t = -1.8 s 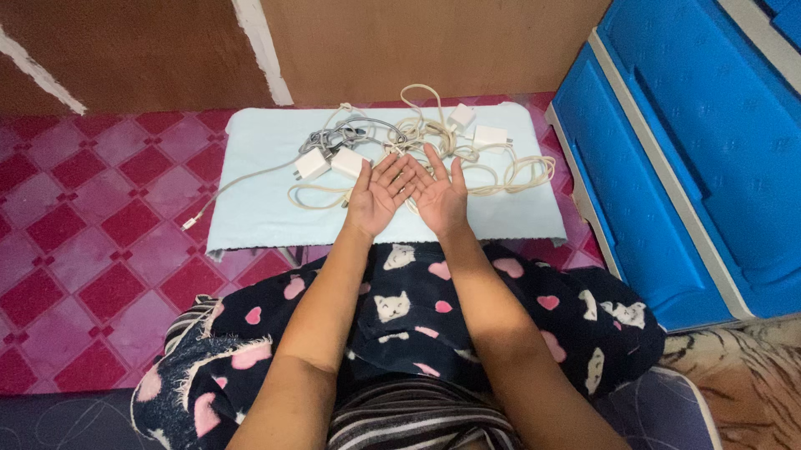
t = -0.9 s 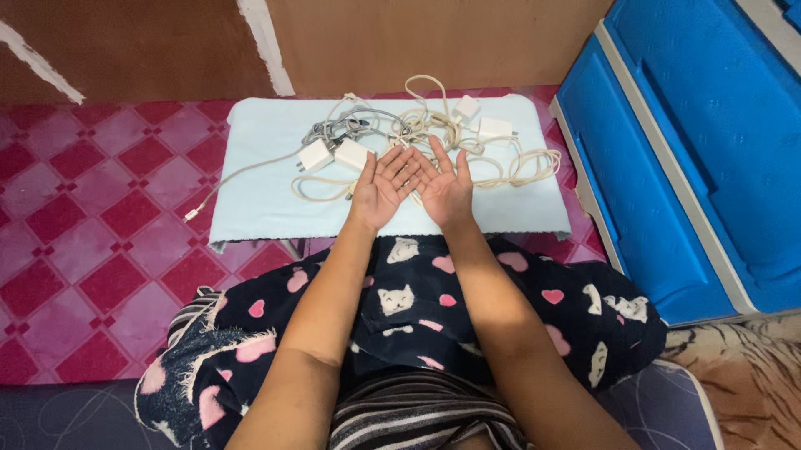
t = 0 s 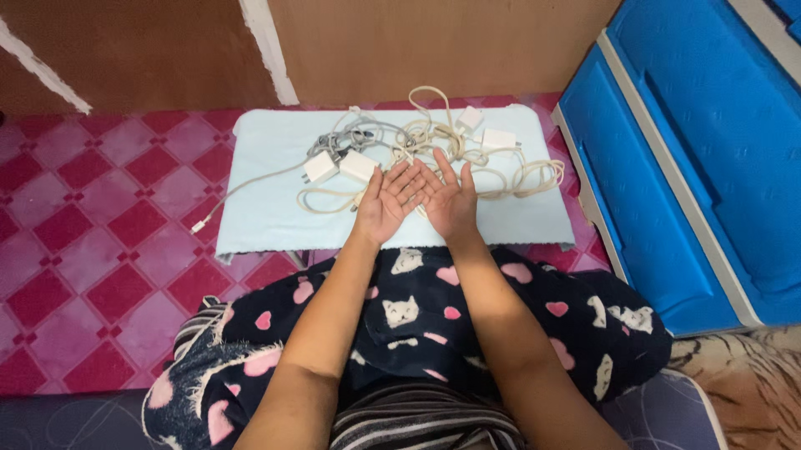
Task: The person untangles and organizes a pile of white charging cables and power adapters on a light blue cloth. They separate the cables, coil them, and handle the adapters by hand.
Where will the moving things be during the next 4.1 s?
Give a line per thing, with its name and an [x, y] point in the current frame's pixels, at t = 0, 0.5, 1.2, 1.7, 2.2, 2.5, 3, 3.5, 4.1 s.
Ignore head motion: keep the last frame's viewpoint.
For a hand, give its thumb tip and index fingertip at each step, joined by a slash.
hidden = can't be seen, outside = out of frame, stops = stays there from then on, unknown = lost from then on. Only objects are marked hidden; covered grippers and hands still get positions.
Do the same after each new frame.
grey braided charging cable: [343, 140] [343, 140] [343, 140] [343, 140] [343, 140] [343, 140] [343, 140] [360, 149] [354, 134]
tangled cream charging cable: [423, 141] [423, 141] [423, 141] [423, 141] [423, 141] [423, 141] [423, 141] [423, 141] [401, 175]
left hand: [374, 169]/[405, 163] [389, 173]/[410, 168] [374, 169]/[373, 150] [391, 182]/[386, 159] [392, 182]/[382, 157] [379, 165]/[363, 142] [354, 128]/[332, 97] [365, 125]/[352, 116] [358, 65]/[355, 72]
right hand: [469, 163]/[434, 151] [466, 169]/[436, 155] [414, 181]/[420, 152] [407, 187]/[415, 153] [402, 185]/[414, 148] [403, 187]/[416, 149] stops

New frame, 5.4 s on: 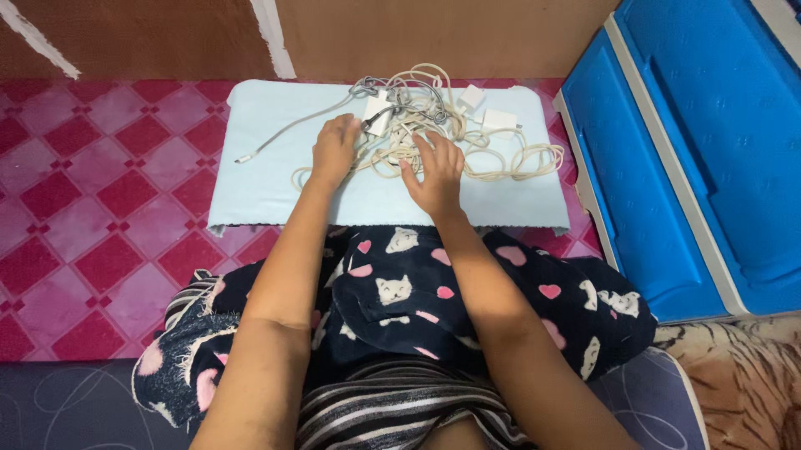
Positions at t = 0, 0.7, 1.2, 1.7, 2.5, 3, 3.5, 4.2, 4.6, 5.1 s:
white power adapter with black connector: [374, 112] [360, 119] [384, 133] [366, 132] [357, 138] [357, 136] [350, 129] [363, 119] [371, 122] [393, 124]
grey braided charging cable: [388, 90] [384, 78] [383, 77] [381, 72] [369, 67] [368, 63] [388, 83] [403, 93] [406, 95] [412, 92]
white power adapter with cream lead: [379, 122] [378, 109] [369, 103] [376, 102] [374, 104] [373, 104] [378, 112] [383, 106] stops
tangled cream charging cable: [403, 134] [408, 126] [414, 121] [413, 120] [401, 134] [401, 134] [398, 140] [400, 144] [400, 148] [408, 150]
left hand: [363, 126]/[353, 115] [371, 114]/[367, 117] [378, 117]/[386, 120] [357, 118]/[369, 115] [346, 122]/[365, 119] [348, 122]/[365, 119] [335, 122]/[352, 116] [357, 134]/[346, 118] [364, 138]/[356, 119] [397, 151]/[370, 106]
right hand: [402, 163]/[416, 136] [398, 167]/[411, 135] [396, 170]/[411, 136] [399, 168]/[409, 133] [434, 107]/[432, 97] [414, 72]/[417, 62] [434, 106]/[424, 103] [431, 136]/[430, 125] [440, 133]/[435, 130] [440, 131]/[431, 128]

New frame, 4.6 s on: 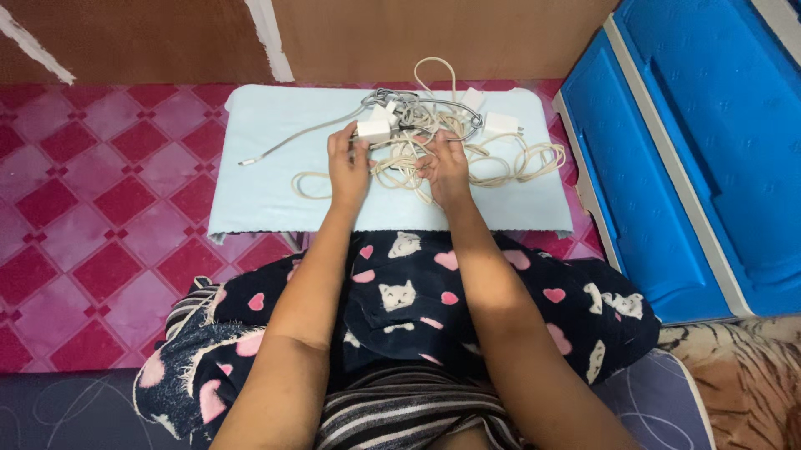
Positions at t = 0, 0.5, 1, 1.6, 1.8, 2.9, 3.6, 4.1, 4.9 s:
white power adapter with black connector: [373, 127] [396, 129] [400, 129] [399, 122] [398, 122] [382, 120] [393, 115] [398, 117] [408, 120]
tangled cream charging cable: [402, 153] [411, 155] [411, 155] [419, 145] [417, 146] [408, 154] stops
left hand: [364, 142]/[357, 123] [399, 156]/[372, 111] [401, 151]/[384, 117] [417, 133]/[410, 131] [418, 135]/[409, 136] [396, 133]/[390, 133] [393, 130]/[386, 131] stops
right hand: [441, 136]/[437, 133] [441, 134]/[432, 131] [443, 129]/[429, 129] [431, 123]/[422, 130] [429, 122]/[419, 131] [421, 104]/[414, 103] [431, 103]/[421, 101] [432, 102]/[422, 101] [445, 103]/[435, 102]

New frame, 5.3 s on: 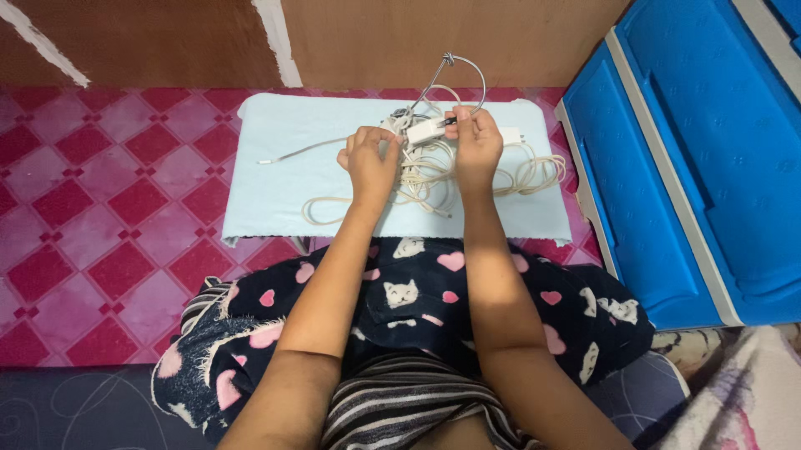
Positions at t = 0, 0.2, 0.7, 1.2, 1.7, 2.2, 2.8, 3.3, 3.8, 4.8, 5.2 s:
white power adapter with black connector: [425, 131] [433, 132] [454, 131] [473, 126] [477, 131] [437, 137] hidden hidden [356, 178] [348, 178] [355, 176]
grey braided charging cable: [412, 109] [413, 110] [417, 111] [422, 118] [423, 118] [421, 107] [409, 103] [400, 108] [403, 107] [391, 112] [400, 114]
tangled cream charging cable: [423, 162] [424, 162] [429, 162] [438, 158] [438, 162] [412, 176] [412, 176] [412, 176] [406, 169] stops
left hand: [400, 140]/[395, 143] [400, 142]/[395, 145] [406, 146]/[400, 147] [420, 159]/[417, 156] [419, 157]/[420, 147] [400, 125]/[400, 125] [402, 115]/[401, 115] [370, 120]/[369, 121] [352, 121]/[348, 121] [304, 140]/[302, 134] [328, 148]/[330, 151]
right hand: [462, 111]/[454, 110] [471, 110]/[462, 109] [485, 109]/[479, 110] [502, 105]/[498, 105] [508, 93]/[502, 91] [481, 94]/[475, 98] [395, 134]/[390, 131] [408, 130]/[408, 117] [426, 127]/[439, 118] [415, 134]/[417, 127] [425, 130]/[423, 123]

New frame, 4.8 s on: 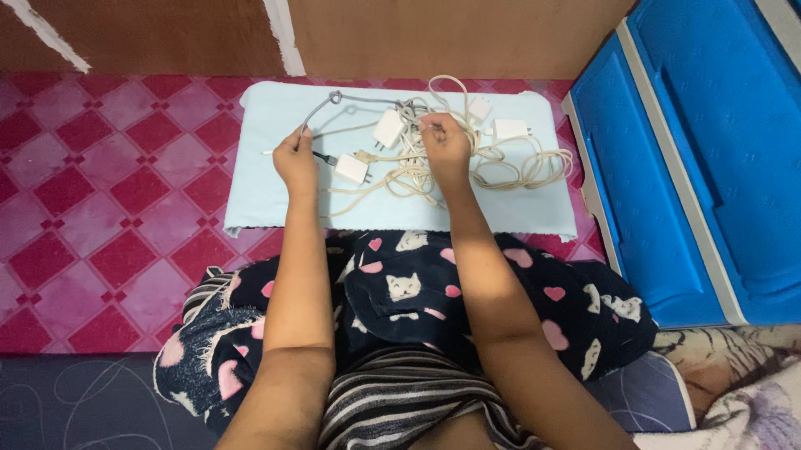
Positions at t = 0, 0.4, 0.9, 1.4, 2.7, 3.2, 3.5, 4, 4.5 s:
white power adapter with black connector: [352, 169] [359, 168] [373, 161] [355, 164] [355, 164] [355, 164] [355, 164] [355, 164] hidden
grey braided charging cable: [397, 103] [405, 105] [419, 99] [419, 111] [419, 119] stops
white power adapter with cream lead: [389, 129] [389, 130] [411, 119] [408, 123] [407, 129] stops
left hand: [308, 130]/[306, 124] [332, 139]/[333, 142] [357, 136]/[350, 120] [404, 126]/[400, 132] [400, 125]/[401, 129] [398, 128]/[398, 132] [353, 113]/[332, 92] [350, 125]/[327, 102] [390, 105]/[385, 121]
right hand: [421, 126]/[423, 119] [431, 121]/[429, 114] [446, 105]/[447, 93] [446, 124]/[446, 113] [452, 120]/[446, 114] [420, 129]/[421, 114] [434, 127]/[433, 115] [442, 122]/[439, 112] [437, 123]/[429, 120]

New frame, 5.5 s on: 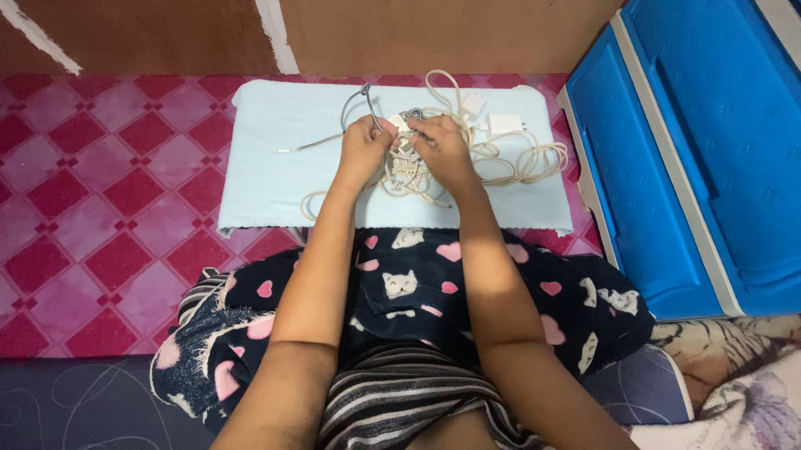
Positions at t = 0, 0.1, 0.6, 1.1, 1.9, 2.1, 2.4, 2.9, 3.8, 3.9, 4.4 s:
tangled cream charging cable: [405, 166] [405, 166] [402, 164] [405, 165] [412, 161] [413, 160] [409, 160] [390, 172] stops
left hand: [389, 133]/[393, 131] [390, 132]/[393, 131] [386, 113]/[362, 100] [393, 138]/[376, 128] [386, 141]/[364, 89] [383, 137]/[368, 100] [386, 130]/[375, 115] [380, 127]/[373, 121] [377, 133]/[368, 122] stops
right hand: [411, 140]/[408, 123] [409, 142]/[410, 131] [409, 145]/[416, 139] [420, 140]/[424, 136] [441, 132]/[443, 130] [438, 137]/[441, 134] [427, 133]/[430, 125] [386, 148]/[388, 119] [390, 154]/[389, 146] [393, 153]/[393, 146] [386, 159]/[388, 147]

